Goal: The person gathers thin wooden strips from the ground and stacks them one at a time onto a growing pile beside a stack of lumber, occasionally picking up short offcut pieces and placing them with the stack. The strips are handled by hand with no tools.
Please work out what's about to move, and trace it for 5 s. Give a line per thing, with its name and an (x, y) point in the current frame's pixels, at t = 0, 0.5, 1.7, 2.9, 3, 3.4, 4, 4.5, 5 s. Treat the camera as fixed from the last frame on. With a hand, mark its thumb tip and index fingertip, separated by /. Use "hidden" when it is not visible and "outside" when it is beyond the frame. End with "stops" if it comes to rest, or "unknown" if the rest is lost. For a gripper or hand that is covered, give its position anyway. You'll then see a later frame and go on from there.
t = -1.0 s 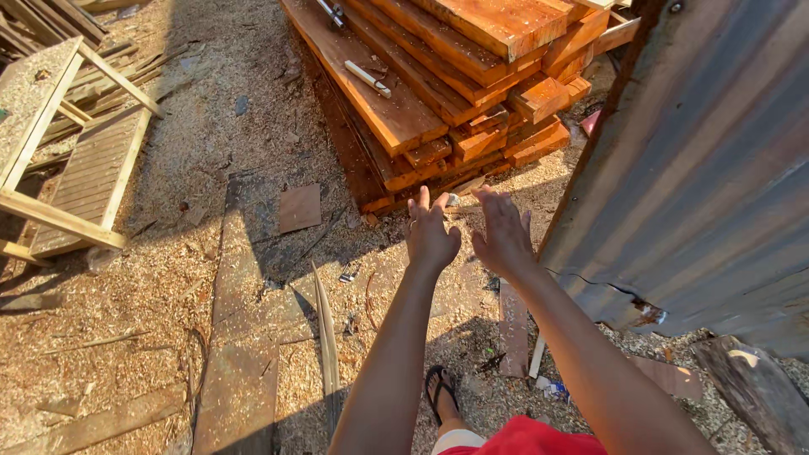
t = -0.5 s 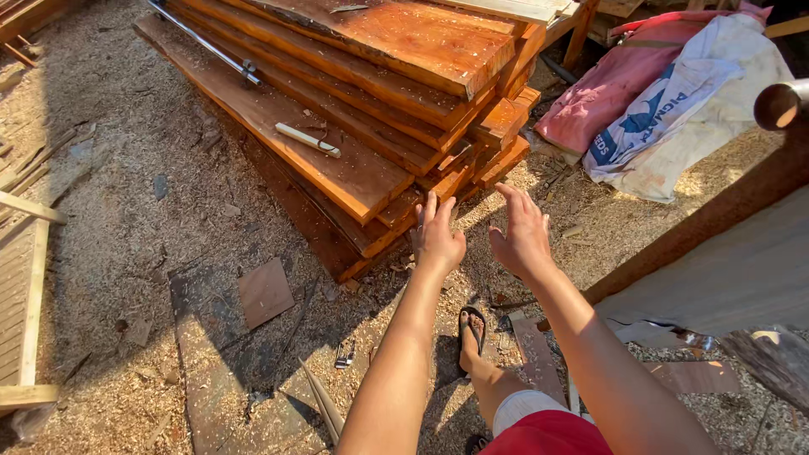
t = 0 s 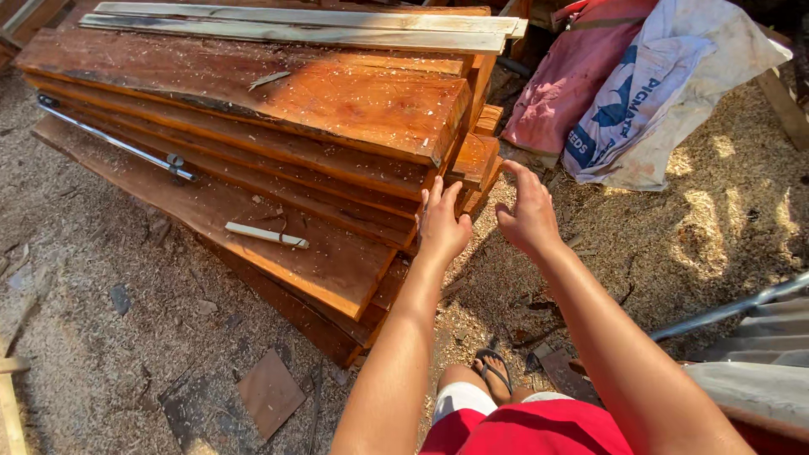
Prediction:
long pale wooden strip: (291, 33) (291, 33) (382, 65) (441, 137) (443, 171) (447, 266) (522, 453) outside hidden
left hand: (466, 218)/(458, 181) (515, 140)/(522, 109) (493, 119)/(500, 77) (638, 258)/(642, 235) (637, 306)/(641, 282) (605, 420)/(609, 392) outside outside outside
right hand: (498, 209)/(509, 165) (531, 142)/(547, 101) (507, 131)/(516, 96) (663, 232)/(648, 236) (667, 281)/(652, 284) (631, 400)/(613, 400) outside outside outside

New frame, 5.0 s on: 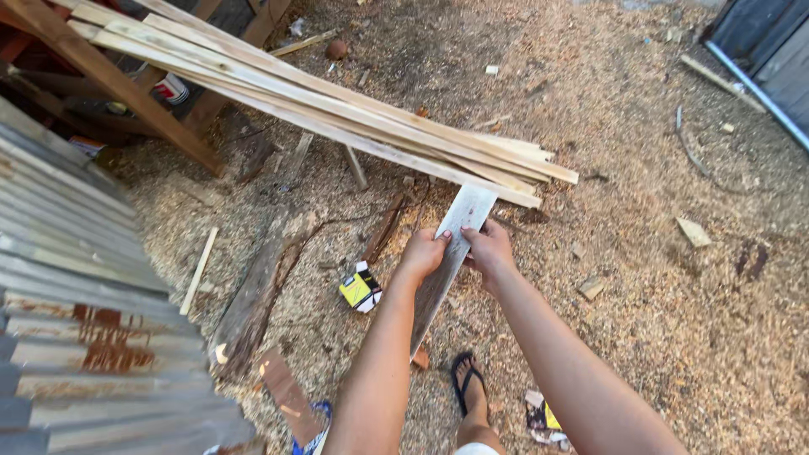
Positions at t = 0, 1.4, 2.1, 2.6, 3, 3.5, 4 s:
long pale wooden strip: (430, 297) (359, 101) (309, 101) (269, 94) (262, 64) (251, 71) (217, 68)
left hand: (453, 228)/(452, 238) (355, 89)/(342, 103) (302, 97)/(309, 117) (259, 91)/(261, 104) (254, 66)/(261, 80) (242, 69)/(252, 82) (211, 67)/(221, 82)
right hand: (463, 225)/(460, 222) (365, 19)/(364, 22) (305, 12)/(306, 16) (274, 36)/(271, 51) (266, 76)/(264, 85) (260, 75)/(267, 88) (230, 73)/(238, 85)

